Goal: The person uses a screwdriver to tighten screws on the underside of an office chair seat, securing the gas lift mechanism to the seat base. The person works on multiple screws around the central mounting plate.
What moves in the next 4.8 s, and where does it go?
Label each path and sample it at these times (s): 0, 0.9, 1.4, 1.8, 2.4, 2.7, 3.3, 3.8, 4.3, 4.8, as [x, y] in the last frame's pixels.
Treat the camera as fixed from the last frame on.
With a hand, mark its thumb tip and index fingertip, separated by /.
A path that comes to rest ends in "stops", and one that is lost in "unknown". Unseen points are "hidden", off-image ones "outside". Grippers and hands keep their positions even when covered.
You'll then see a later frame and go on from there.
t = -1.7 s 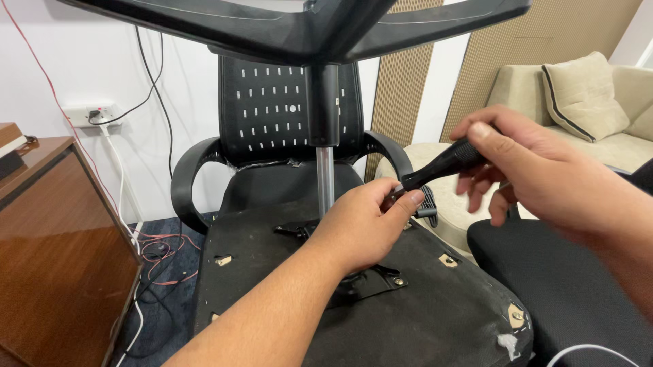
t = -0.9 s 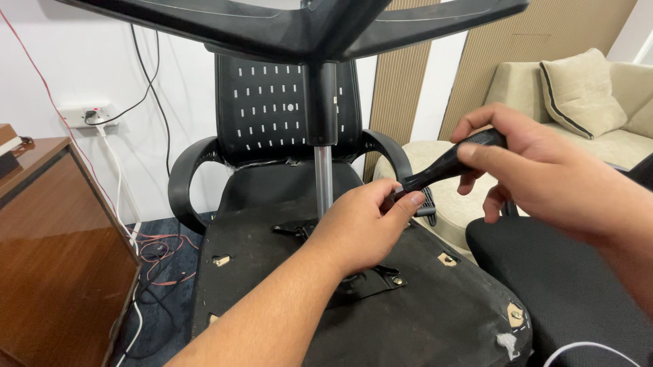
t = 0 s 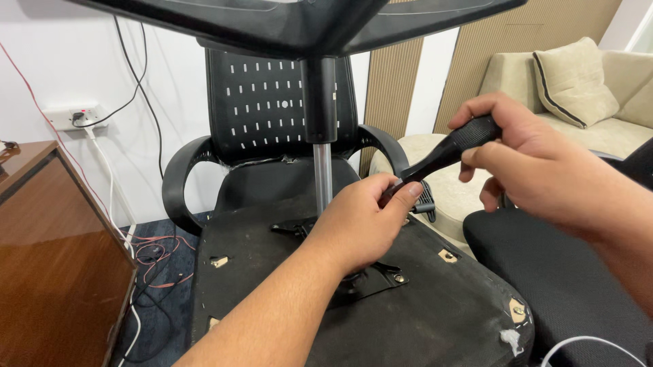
right hand: [467, 150]/[451, 130] [466, 119]/[445, 132] [457, 132]/[449, 140] [461, 126]/[443, 140] [466, 121]/[445, 131] [463, 127]/[444, 130] [461, 130]/[453, 149] [452, 130]/[446, 146] [472, 124]/[451, 132] [465, 130]/[446, 137]

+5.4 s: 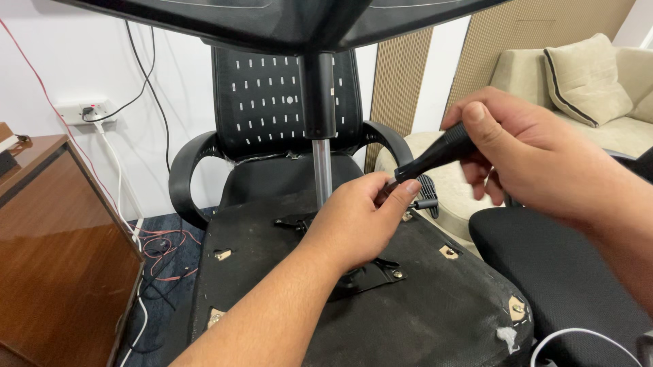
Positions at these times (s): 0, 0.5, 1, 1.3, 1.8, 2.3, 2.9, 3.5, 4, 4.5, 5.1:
left hand: [418, 186]/[406, 211] [418, 185]/[400, 212] [419, 187]/[401, 214] [420, 187]/[401, 211] [418, 184]/[407, 203] [418, 189]/[402, 214] [421, 196]/[404, 213] [425, 209]/[402, 195] [379, 244]/[349, 203] [368, 242]/[348, 217] [370, 237]/[350, 219]
right hand: [472, 113]/[447, 126] [467, 133]/[450, 127] [463, 139]/[445, 131] [464, 128]/[446, 135] [455, 138]/[436, 124] [465, 132]/[445, 129] [458, 137]/[445, 128] [467, 135]/[453, 138] [451, 132]/[449, 125] [445, 137]/[446, 122] [453, 120]/[450, 122]

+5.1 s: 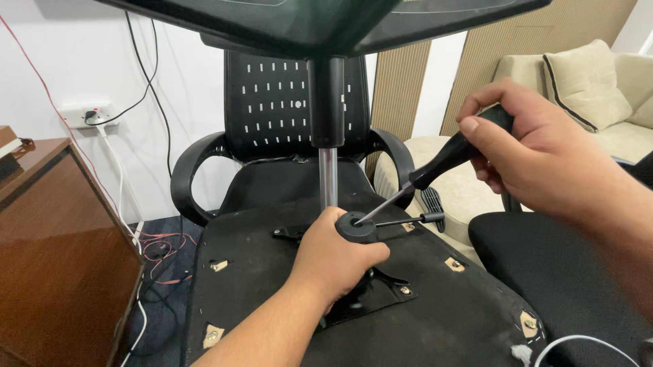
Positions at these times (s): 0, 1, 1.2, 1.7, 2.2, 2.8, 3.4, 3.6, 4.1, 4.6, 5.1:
black-handled screwdriver: [436, 166] [439, 169] [437, 171] [435, 170] [435, 168] [487, 125] [473, 154] [458, 171] [422, 189] [406, 203] [407, 201]
left hand: [381, 252]/[359, 231] [390, 208]/[391, 225] [391, 208]/[389, 225] [390, 210]/[383, 231] [391, 210]/[379, 229] [397, 217]/[386, 207] [273, 220]/[275, 222] [272, 236]/[268, 222] [271, 263]/[277, 229] [283, 250]/[294, 222] [284, 249]/[292, 229]
right hand: [472, 130]/[468, 131] [483, 125]/[464, 122] [474, 137]/[460, 126] [480, 135]/[462, 118] [472, 135]/[471, 132] [558, 84]/[548, 80] [519, 133]/[517, 129] [500, 156]/[496, 153] [452, 180]/[451, 176] [428, 197]/[428, 186] [426, 198]/[425, 186]

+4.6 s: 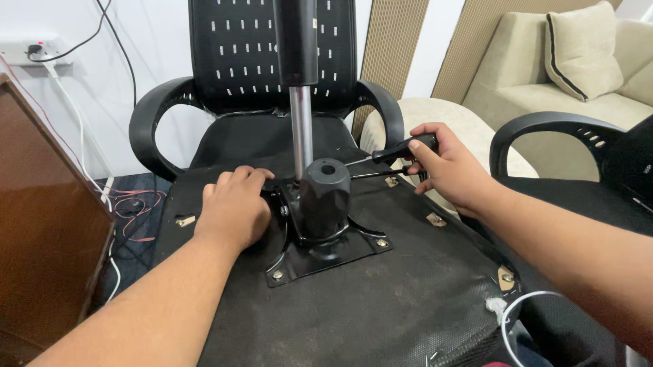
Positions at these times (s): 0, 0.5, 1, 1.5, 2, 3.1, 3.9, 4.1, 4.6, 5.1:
black-handled screwdriver: [389, 154] [389, 152] [387, 154] [386, 155] [385, 154] [381, 143] [377, 143] [376, 140] [375, 142] [369, 138]
right hand: [412, 147]/[412, 137] [410, 148]/[409, 136] [406, 149]/[407, 138] [406, 151]/[406, 138] [406, 149]/[405, 139] [405, 127]/[403, 125] [401, 137]/[397, 125] [399, 130]/[399, 120] [398, 131]/[397, 124] [392, 125]/[391, 116]

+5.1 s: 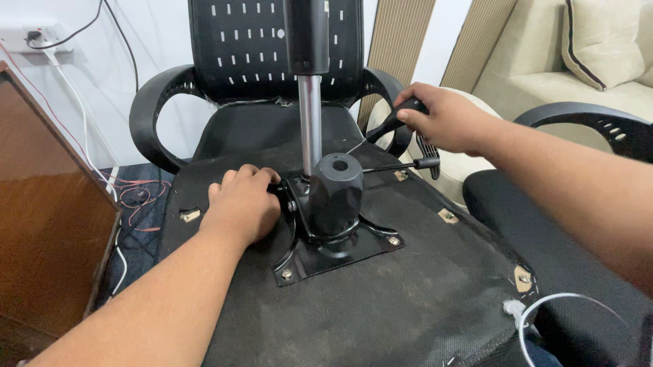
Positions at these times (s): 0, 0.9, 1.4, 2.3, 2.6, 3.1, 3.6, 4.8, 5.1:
black-handled screwdriver: [379, 131] [353, 113] [347, 109] [341, 110] [342, 111] [342, 110] [345, 111] [356, 116] [352, 115]
left hand: [267, 197]/[274, 178] [270, 197]/[274, 177] [271, 196]/[274, 176] [274, 196]/[274, 176] [274, 195]/[274, 176] [273, 195]/[273, 176] [287, 120]/[293, 117] [294, 101]/[285, 117] [333, 153]/[334, 138]
right hand: [403, 118]/[401, 109] [360, 77]/[371, 81] [340, 69]/[362, 76] [333, 59]/[349, 80] [336, 69]/[350, 78] [336, 60]/[349, 74] [339, 84]/[348, 74] [365, 87]/[373, 83] [364, 87]/[371, 80]

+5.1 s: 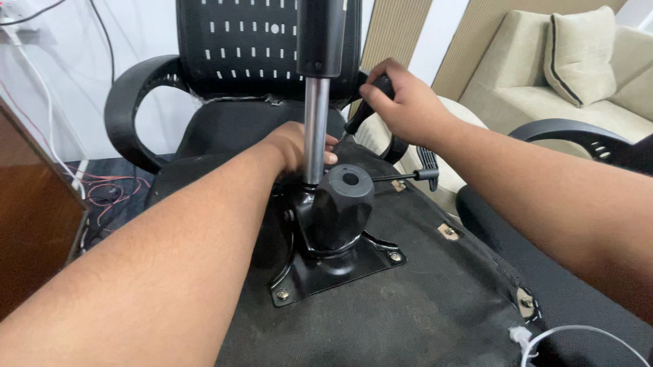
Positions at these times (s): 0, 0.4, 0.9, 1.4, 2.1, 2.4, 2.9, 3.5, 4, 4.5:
black-handled screwdriver: [354, 123] [352, 124] [348, 124] [360, 118] [361, 121] [359, 122] [355, 120] [340, 119] [348, 125] [359, 131]
left hand: [330, 161]/[330, 145] [333, 159]/[339, 153] [325, 163]/[332, 158] [325, 156]/[326, 163] [325, 163]/[334, 165] [327, 168]/[338, 168] [333, 167]/[338, 161] [335, 169]/[339, 168] [333, 170]/[338, 170] [337, 168]/[345, 165]
right hand: [368, 95]/[375, 88] [362, 99]/[364, 85] [357, 102]/[354, 75] [376, 92]/[373, 69] [381, 95]/[375, 77] [377, 94]/[372, 76] [360, 91]/[363, 74] [352, 71]/[347, 77] [347, 88]/[359, 76] [376, 105]/[372, 74]

